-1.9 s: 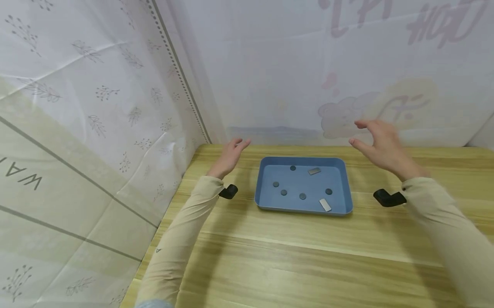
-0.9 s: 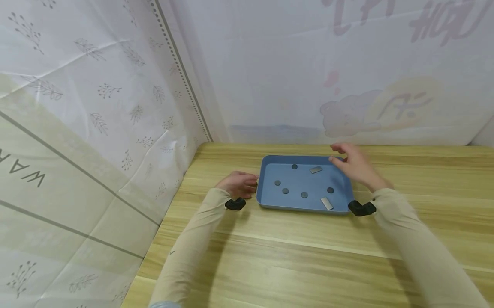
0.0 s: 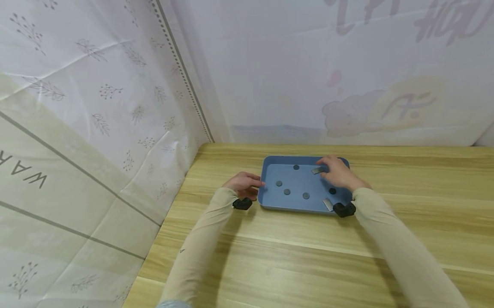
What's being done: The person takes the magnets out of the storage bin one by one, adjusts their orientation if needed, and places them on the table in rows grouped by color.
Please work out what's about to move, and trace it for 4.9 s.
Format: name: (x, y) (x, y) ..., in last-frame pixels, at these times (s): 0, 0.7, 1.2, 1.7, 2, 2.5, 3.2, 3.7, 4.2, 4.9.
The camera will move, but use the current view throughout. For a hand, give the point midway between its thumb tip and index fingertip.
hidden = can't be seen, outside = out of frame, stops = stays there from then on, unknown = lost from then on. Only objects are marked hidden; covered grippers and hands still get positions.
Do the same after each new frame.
rectangular silver magnet: (318, 170) (319, 170) (318, 171) (318, 174) (318, 174) (317, 176) (318, 178) (318, 178) (318, 178) (322, 180)
right hand: (313, 169) (312, 172) (313, 173) (312, 175) (312, 176) (314, 178) stops

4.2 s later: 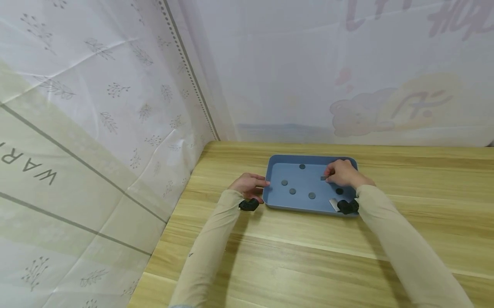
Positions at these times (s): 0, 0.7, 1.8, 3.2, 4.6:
rectangular silver magnet: (325, 178) (328, 180) (347, 167) (382, 166) (377, 176)
right hand: (322, 180) (324, 180) (339, 169) (375, 167) (372, 176)

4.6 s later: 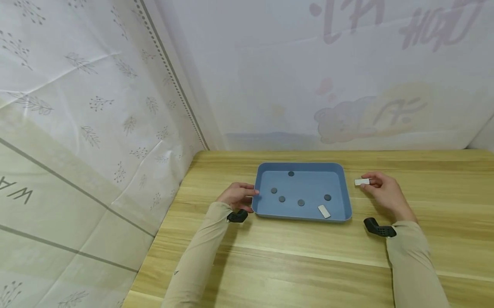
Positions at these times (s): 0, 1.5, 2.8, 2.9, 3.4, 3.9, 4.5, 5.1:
right hand: (357, 181) (354, 183) (356, 182) (355, 182) (357, 181) (357, 178) (350, 168) (337, 177)

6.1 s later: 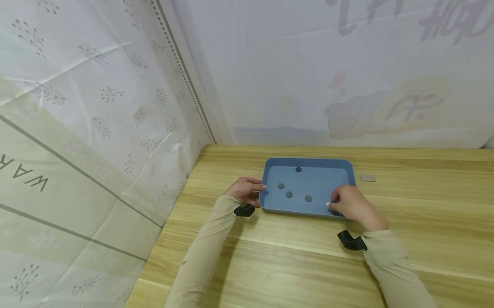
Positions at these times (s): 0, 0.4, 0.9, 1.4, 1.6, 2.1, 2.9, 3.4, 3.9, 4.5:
rectangular silver magnet: (331, 207) (331, 206) (329, 206) (328, 206) (328, 205) (328, 206) (326, 206) (326, 207) (325, 205) (323, 199)
right hand: (325, 207) (326, 210) (325, 211) (324, 212) (324, 212) (323, 210) (322, 210) (322, 211) (320, 209) (313, 202)

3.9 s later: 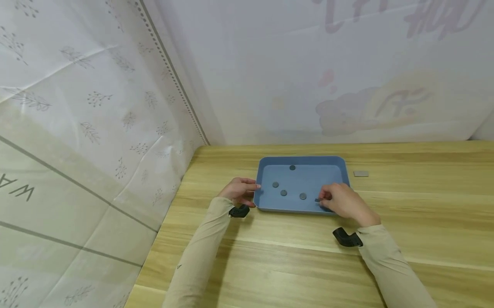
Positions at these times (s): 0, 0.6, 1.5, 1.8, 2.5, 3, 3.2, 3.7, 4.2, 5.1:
rectangular silver magnet: (320, 200) (318, 194) (342, 178) (352, 175) (366, 172) (372, 173) (376, 173) (383, 176) (386, 180) (388, 176)
right hand: (315, 204) (307, 198) (332, 180) (342, 175) (356, 173) (363, 173) (367, 173) (374, 175) (377, 179) (379, 177)

